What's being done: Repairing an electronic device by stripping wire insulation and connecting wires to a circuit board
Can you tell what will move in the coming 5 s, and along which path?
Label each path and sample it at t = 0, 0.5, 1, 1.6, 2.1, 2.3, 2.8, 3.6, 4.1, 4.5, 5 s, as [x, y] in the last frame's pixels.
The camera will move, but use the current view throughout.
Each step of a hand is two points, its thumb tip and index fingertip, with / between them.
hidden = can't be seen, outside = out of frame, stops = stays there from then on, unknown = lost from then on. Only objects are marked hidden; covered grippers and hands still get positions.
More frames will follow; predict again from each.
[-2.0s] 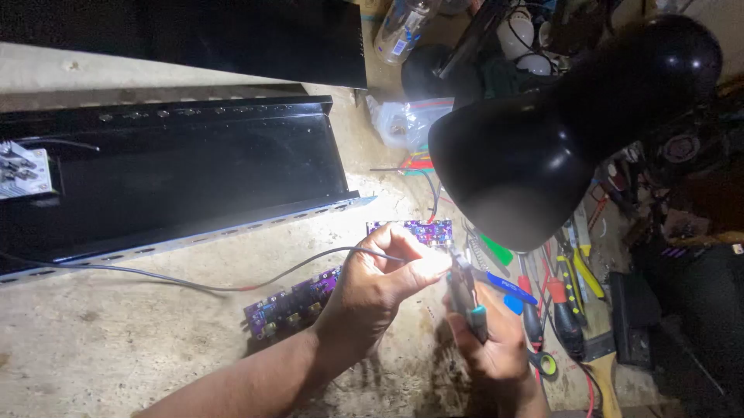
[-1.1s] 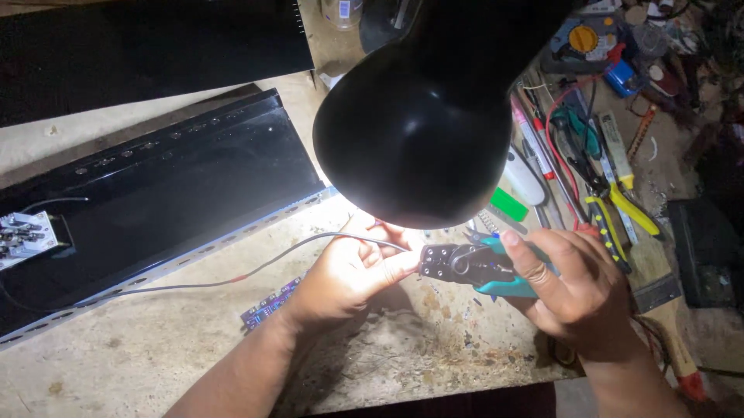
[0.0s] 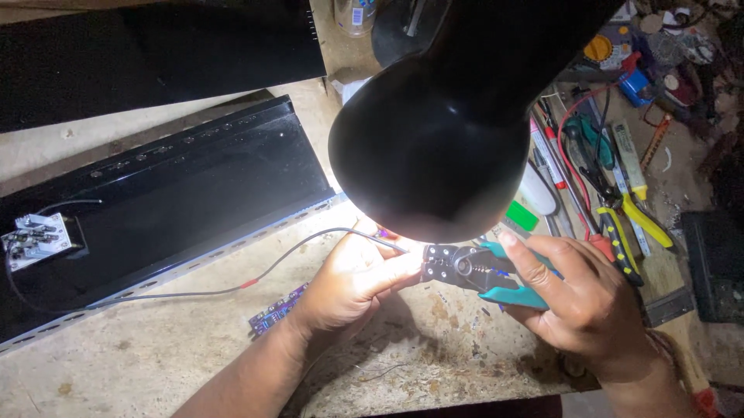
teal-handled wire stripper: [488, 272] [490, 277] [488, 275] [493, 289] [497, 299] [496, 295] [489, 290] [477, 289] [476, 290] [477, 293] [477, 298]
black cable with red band: [249, 283] [247, 286] [246, 290] [247, 286] [244, 289] [244, 291] [237, 300] [232, 318] [233, 325] [231, 329] [231, 332]
left hand: [435, 261]/[402, 295] [427, 271]/[411, 291] [422, 261]/[396, 244] [424, 274]/[404, 250] [431, 288]/[423, 275] [429, 284]/[401, 250] [421, 282]/[377, 265] [416, 279]/[360, 281] [415, 286]/[363, 299] [417, 287]/[363, 283] [416, 291]/[361, 305]
right hand: [495, 294]/[509, 242] [495, 304]/[509, 245] [493, 302]/[507, 244] [500, 308]/[508, 257] [498, 335]/[511, 268] [498, 325]/[513, 264] [498, 310]/[509, 258] [484, 320]/[496, 259] [477, 318]/[492, 260] [480, 317]/[490, 262] [481, 329]/[497, 260]

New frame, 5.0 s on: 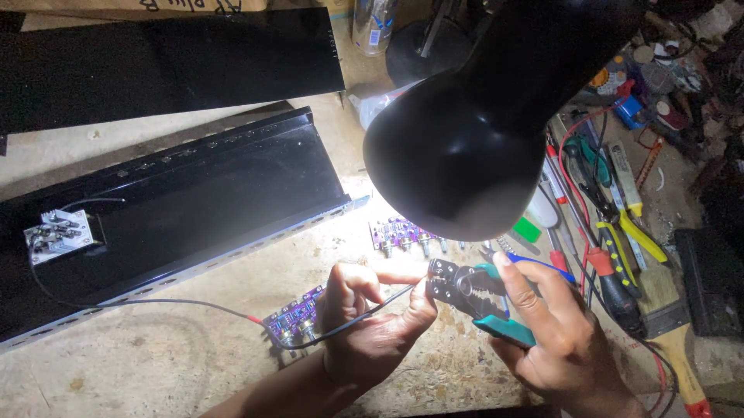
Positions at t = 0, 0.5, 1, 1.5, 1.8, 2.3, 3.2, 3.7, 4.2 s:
teal-handled wire stripper: [484, 298] [487, 299] [482, 305] [474, 304] [469, 308] [472, 308] [482, 305] [502, 304] [501, 311]
left hand: [428, 287]/[378, 298] [429, 299]/[382, 279] [423, 278]/[379, 297] [422, 282]/[373, 302] [424, 294]/[376, 310] [423, 290]/[375, 308] [429, 287]/[378, 291] [437, 300]/[386, 283] [436, 294]/[382, 264]
right hand: [487, 329]/[503, 263] [486, 336]/[488, 263] [482, 347]/[489, 274] [486, 345]/[497, 276] [473, 343]/[497, 285] [491, 333]/[498, 286] [490, 342]/[508, 276] [508, 336]/[525, 267] [510, 340]/[528, 275]

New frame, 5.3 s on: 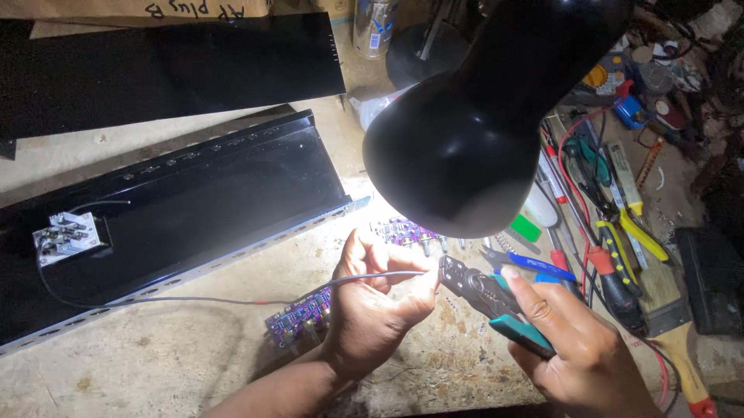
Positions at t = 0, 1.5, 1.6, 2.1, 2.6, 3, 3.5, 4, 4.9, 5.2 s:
teal-handled wire stripper: [496, 302] [514, 311] [514, 312] [515, 313] [517, 315] [514, 313] [498, 312] [508, 310] [553, 264] [546, 263]
left hand: [438, 287]/[386, 262] [448, 300]/[406, 277] [447, 303]/[402, 275] [445, 305]/[403, 274] [447, 305]/[401, 277] [442, 298]/[397, 271] [439, 299]/[386, 291] [442, 291]/[390, 289] [444, 282]/[401, 270] [452, 287]/[408, 275]
right hand: [508, 337]/[509, 275] [519, 340]/[523, 280] [520, 342]/[524, 281] [522, 347]/[525, 281] [524, 348]/[526, 277] [521, 354]/[526, 281] [520, 348]/[512, 286] [515, 356]/[520, 275] [489, 298]/[502, 267] [470, 298]/[491, 264]

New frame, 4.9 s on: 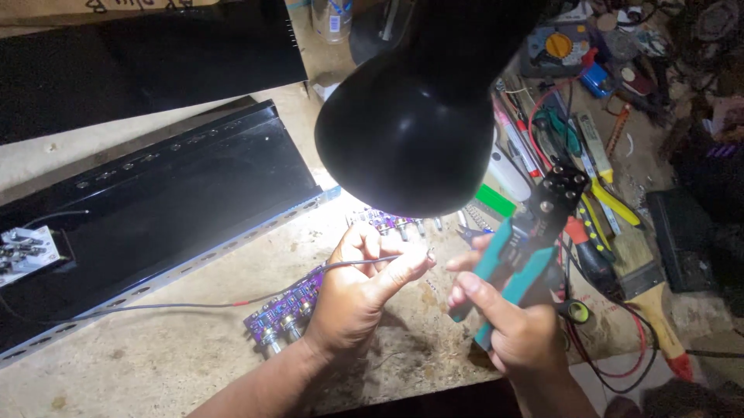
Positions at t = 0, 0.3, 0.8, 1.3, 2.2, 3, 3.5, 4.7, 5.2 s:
teal-handled wire stripper: [525, 238] [518, 237] [530, 227] [516, 228] [513, 228] [515, 227] [516, 218] [511, 213] [519, 216]
black cable with red band: [241, 303] [242, 306] [256, 298] [258, 317] [256, 321] [254, 327] [253, 321] stops
left hand: [418, 266]/[375, 257] [427, 270]/[383, 261] [464, 339]/[407, 358] [447, 292]/[442, 278] [452, 294]/[450, 276] [444, 280]/[450, 259] [428, 281]/[430, 278] [434, 278]/[430, 279] [441, 291]/[427, 286]
right hand: [466, 277]/[477, 245] [446, 278]/[465, 243] [469, 267]/[480, 237] [460, 275]/[468, 237] [456, 271]/[465, 231] [454, 275]/[466, 234] [452, 258]/[466, 223] [450, 257]/[458, 222] [453, 264]/[461, 225]

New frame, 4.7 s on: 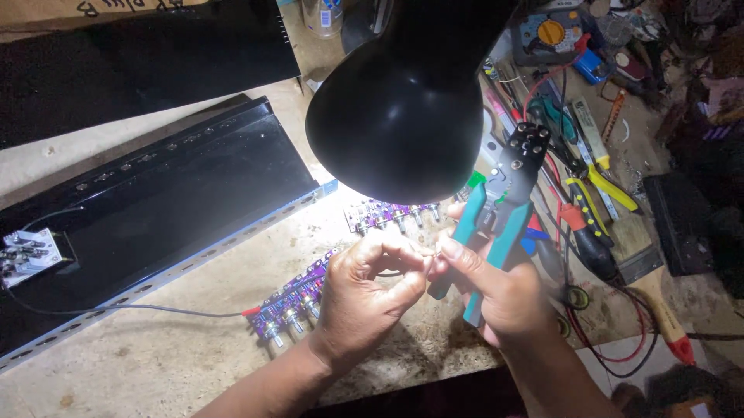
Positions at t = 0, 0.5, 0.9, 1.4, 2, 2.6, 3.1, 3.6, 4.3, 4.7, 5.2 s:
teal-handled wire stripper: [505, 200] [512, 202] [518, 200] [522, 242] [485, 272] [481, 276] [484, 278] [481, 273] [475, 271] [477, 277] [482, 277]
black cable with red band: [250, 311] [250, 308] [252, 307] [250, 302] [259, 300] [262, 301] [261, 302] [257, 306] stops
left hand: [429, 266]/[425, 266] [436, 277]/[421, 273] [431, 271]/[421, 263] [420, 253]/[395, 243] [427, 258]/[428, 246] [423, 256]/[427, 242] [425, 259]/[431, 245] [425, 258]/[426, 243] [412, 253]/[389, 227] [414, 256]/[386, 230] [419, 254]/[390, 240]
right hand: [446, 245]/[453, 211] [449, 252]/[456, 213] [453, 245]/[466, 207] [493, 275]/[482, 256] [479, 296]/[502, 229] [475, 306]/[493, 236] [476, 304]/[489, 238] [478, 298]/[489, 240] [478, 299]/[487, 240] [476, 302]/[485, 247] [475, 307]/[491, 238]

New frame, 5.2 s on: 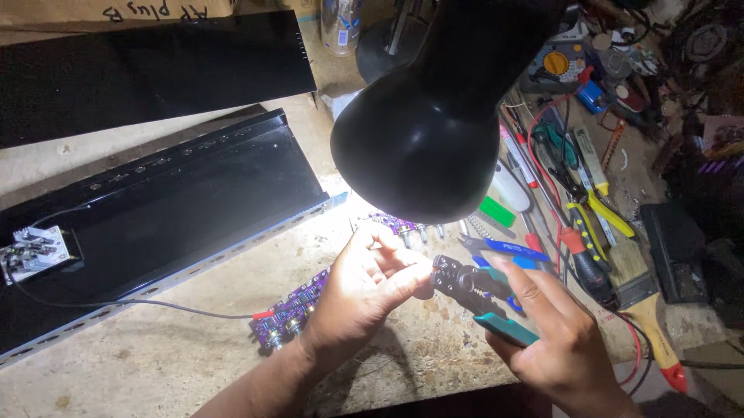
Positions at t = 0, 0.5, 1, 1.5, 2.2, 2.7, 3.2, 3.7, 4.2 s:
teal-handled wire stripper: [486, 296] [486, 301] [500, 307] [505, 313] [473, 306] [459, 302] [455, 301] [465, 300] [497, 307]
black cable with red band: [263, 315] [261, 319] [259, 319] [260, 321] [251, 321] [246, 324] [246, 326] [247, 325] [261, 329]
left hand: [427, 271]/[398, 255] [428, 281]/[398, 263] [431, 298]/[401, 271] [435, 302]/[406, 276] [418, 294]/[369, 259] [406, 273]/[361, 296] [405, 278]/[354, 293] [412, 280]/[362, 287] [438, 298]/[406, 274]
right hand: [478, 325]/[496, 259] [480, 327]/[497, 263] [497, 336]/[507, 270] [500, 337]/[509, 279] [464, 330]/[490, 270] [447, 326]/[477, 273] [445, 326]/[476, 277] [455, 328]/[479, 272] [492, 339]/[497, 266]

